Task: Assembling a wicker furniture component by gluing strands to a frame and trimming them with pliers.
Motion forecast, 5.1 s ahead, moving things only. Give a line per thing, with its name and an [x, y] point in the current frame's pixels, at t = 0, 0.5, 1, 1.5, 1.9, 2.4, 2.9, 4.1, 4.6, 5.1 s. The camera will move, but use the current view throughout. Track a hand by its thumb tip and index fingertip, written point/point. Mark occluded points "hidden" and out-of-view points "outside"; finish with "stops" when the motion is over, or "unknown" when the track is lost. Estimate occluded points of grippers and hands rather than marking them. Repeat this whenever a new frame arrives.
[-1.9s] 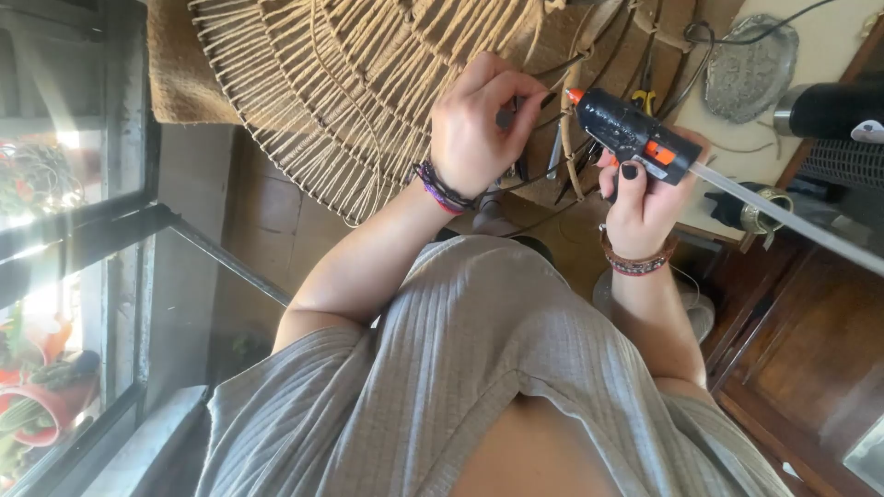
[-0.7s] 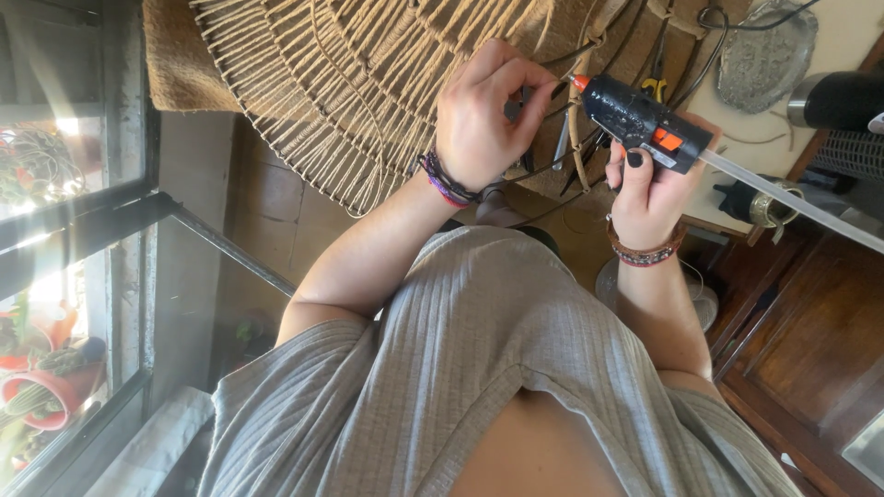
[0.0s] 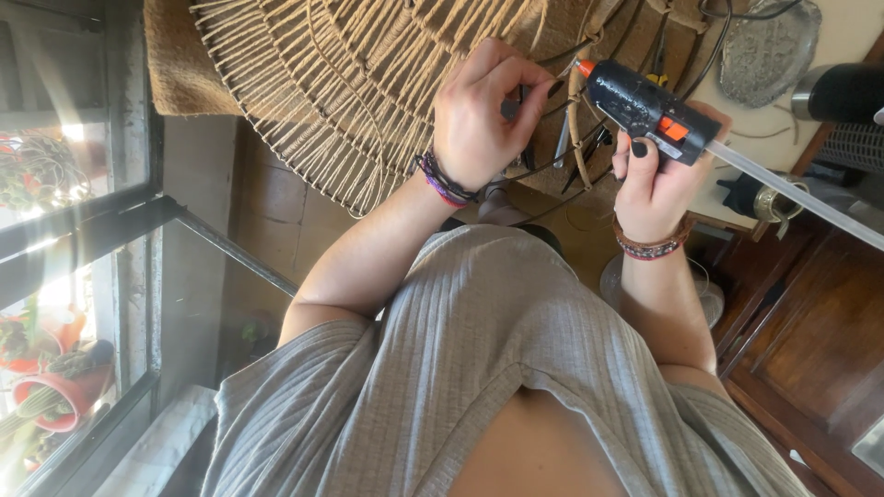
black hot glue gun: [646, 110] [649, 111] [761, 109] [730, 83] [739, 86] stops
long wicker strand: hidden hidden outside outside [598, 48] [562, 31] [552, 67] [522, 82] stops
left hand: [541, 83]/[539, 84] [538, 85]/[539, 85] [519, 79]/[526, 75] [516, 88]/[525, 78] [516, 92]/[517, 87] [517, 111]/[518, 103] [498, 94]/[500, 67] [514, 100]/[519, 82] [519, 95]/[520, 83] [522, 98]/[522, 88]
right hand: [644, 142]/[662, 110] [647, 136]/[679, 107] [750, 131]/[794, 110] [741, 113]/[764, 85] [603, 83]/[595, 69] [556, 35]/[555, 27] [545, 64]/[549, 48] unknown

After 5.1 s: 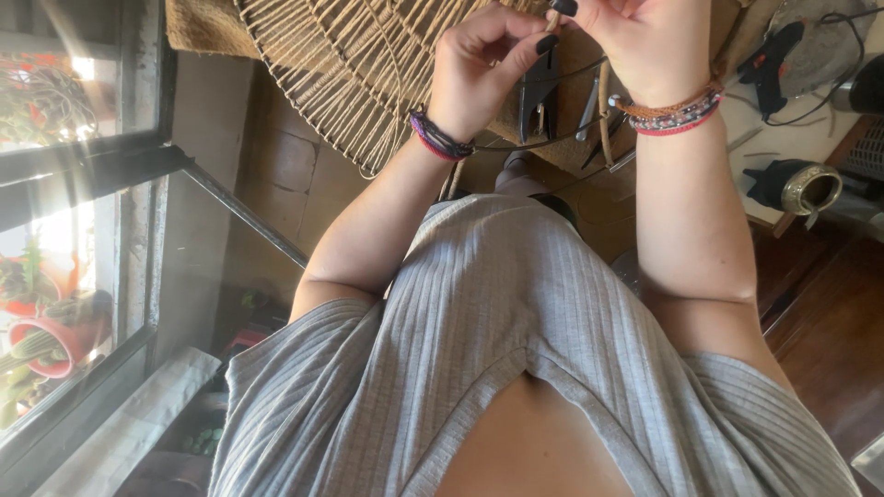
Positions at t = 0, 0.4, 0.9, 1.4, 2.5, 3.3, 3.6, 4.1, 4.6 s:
yellow-handled pliers: hidden hidden [690, 59] [666, 97] [601, 72] [610, 70] [615, 71] stops
long wicker strand: [552, 18] outside outside outside outside [597, 7] [608, 3] stops
left hand: [545, 44]/[546, 33] [549, 44]/[550, 37] [548, 52]/[549, 46] [552, 54]/[552, 49] [540, 70]/[540, 67] [489, 55]/[478, 68] [482, 68]/[511, 55] [499, 48]/[541, 2] [561, 56]/[567, 43]
right hand: outside [745, 27]/[751, 15] [664, 91]/[704, 74] [674, 128]/[674, 79] [632, 78]/[628, 50] [631, 80]/[630, 48] [630, 78]/[631, 49] [631, 77]/[633, 51] [628, 81]/[637, 60]

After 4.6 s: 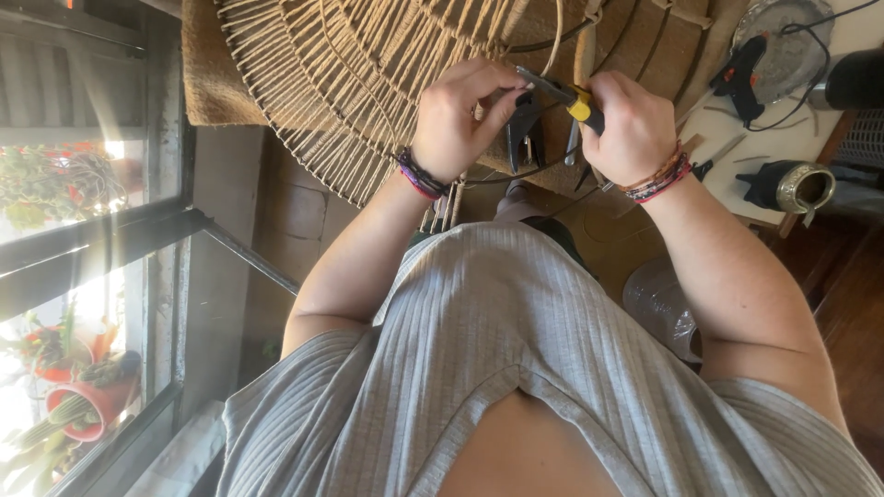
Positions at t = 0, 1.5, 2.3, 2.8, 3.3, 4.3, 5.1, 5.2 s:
yellow-handled pliers: [575, 101] [570, 100] [572, 94] [582, 101] [673, 101] [666, 78] stops
black staple gun: [524, 134] [524, 134] [524, 134] [524, 134] [524, 134] [532, 153] [596, 124] [564, 103]
long wicker strand: [557, 44] [562, 46] [562, 32] [545, 41] [525, 52] [544, 52] [529, 39] [533, 40]
left hand: [516, 95]/[519, 84] [513, 89]/[514, 86] [506, 87]/[527, 77] [511, 83]/[525, 76] [507, 93]/[509, 79] [489, 94]/[513, 84] [489, 83]/[489, 77] [492, 84]/[490, 76]
right hand: [587, 108]/[590, 90] [591, 115]/[583, 79] [590, 103]/[586, 79] [589, 125]/[587, 74] [648, 118]/[674, 111] [533, 189]/[562, 163] [595, 150]/[601, 127] [579, 125]/[589, 91]

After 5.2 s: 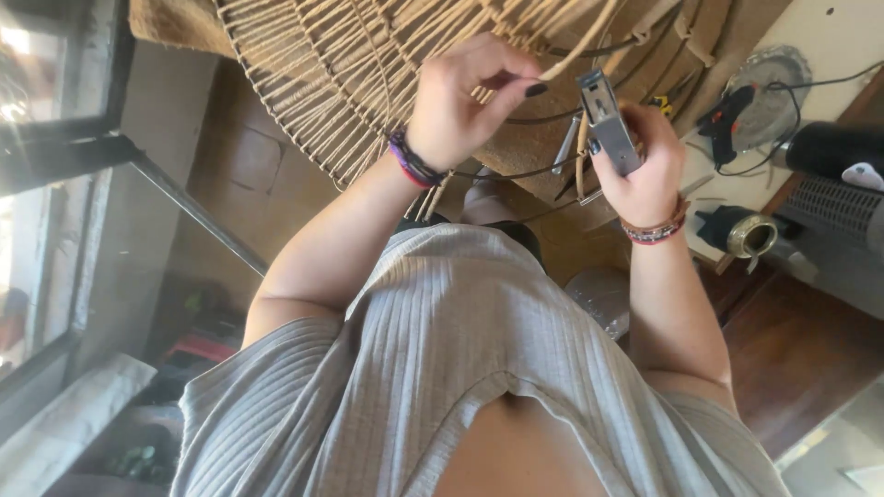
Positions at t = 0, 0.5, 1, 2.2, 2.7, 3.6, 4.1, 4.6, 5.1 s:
yellow-handled pliers: [660, 102] [660, 102] [660, 102] [660, 102] [660, 102] [653, 118] [727, 161] [599, 158] [595, 163]
black staple gun: [608, 121] [580, 97] [576, 97] [591, 201] [557, 184] [539, 86] stops
long wicker strand: [580, 46] [596, 31] [584, 38] [575, 59] [584, 55] [580, 52] [591, 55] [587, 66] [584, 71]
left hand: [532, 83]/[534, 74] [527, 77]/[527, 71] [523, 82]/[526, 72] [536, 85]/[549, 70] [553, 84]/[570, 69] [549, 96]/[565, 84] stops
right hand: [595, 142]/[614, 111] [588, 118]/[605, 79] [585, 116]/[605, 80] [584, 249]/[584, 211] [535, 229]/[558, 181] [621, 129]/[674, 123] [684, 190]/[698, 168] [596, 204]/[614, 151] [593, 210]/[612, 156]

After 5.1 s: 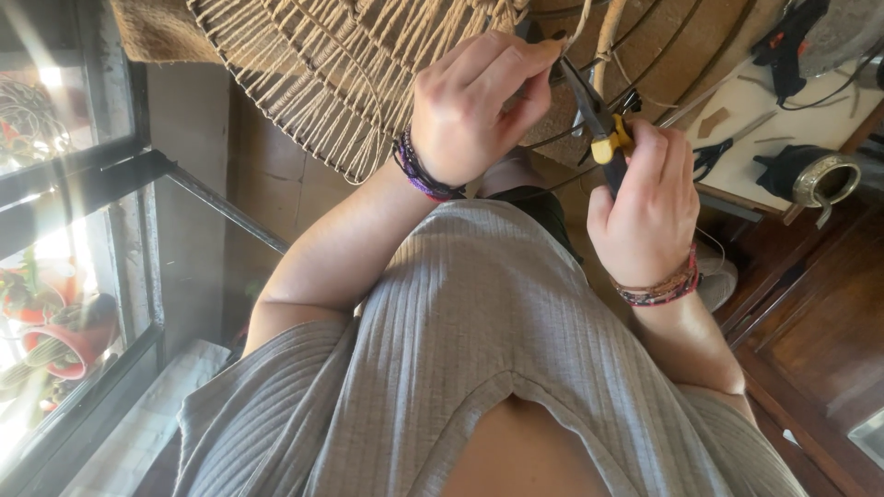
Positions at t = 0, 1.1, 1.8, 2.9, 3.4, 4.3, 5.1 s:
yellow-handled pliers: [606, 135] [626, 149] [589, 141] [748, 103] [701, 51] [678, 41] [678, 41]
long wicker strand: [581, 22] [570, 32] [559, 35] [551, 18] outside outside outside
left hand: [541, 65]/[551, 47] [523, 67]/[535, 49] [515, 70]/[532, 54] [533, 38]/[532, 38] [547, 40]/[532, 20] [517, 47]/[534, 2] [508, 66]/[527, 19]
right hand: [616, 185]/[632, 119] [655, 176]/[659, 143] [620, 192]/[576, 164] [713, 132]/[719, 108] [673, 61]/[716, 34] [653, 96]/[661, 85] [597, 59]/[612, 42]

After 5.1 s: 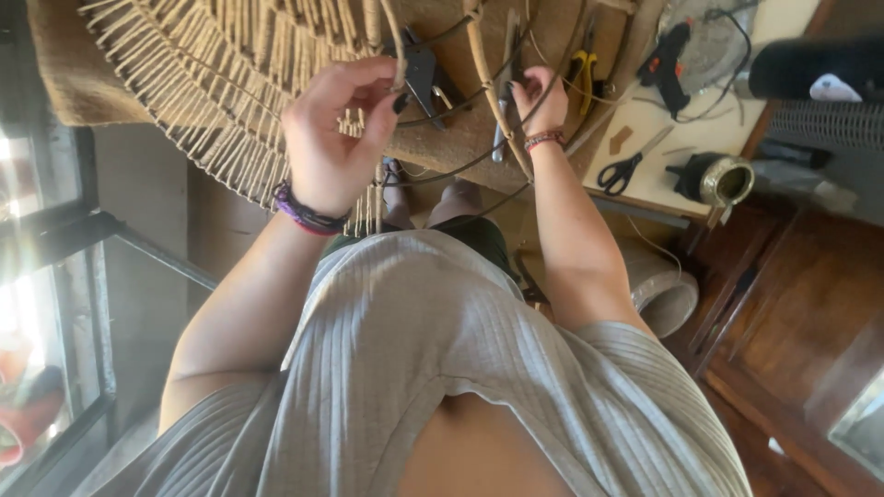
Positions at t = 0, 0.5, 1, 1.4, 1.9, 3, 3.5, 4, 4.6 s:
black tweezers: hidden [557, 126] [401, 143] [379, 142] [365, 145] [393, 131] [384, 121] [390, 131] [401, 130]
long wicker strand: [398, 44] [377, 12] [379, 13] [378, 21] [387, 28] [401, 41] [403, 37] stops
left hand: [388, 106]/[391, 65] [375, 89]/[368, 64] [370, 99]/[368, 70] [367, 104]/[362, 76] [371, 103]/[369, 83] [378, 115]/[381, 93] stops
right hand: [515, 88]/[525, 72] [562, 140]/[577, 131] [467, 163]/[454, 128] [457, 160]/[439, 124] [450, 165]/[432, 129] [478, 141]/[458, 115] [473, 135]/[454, 121] [465, 141]/[452, 119] [462, 142]/[455, 117]

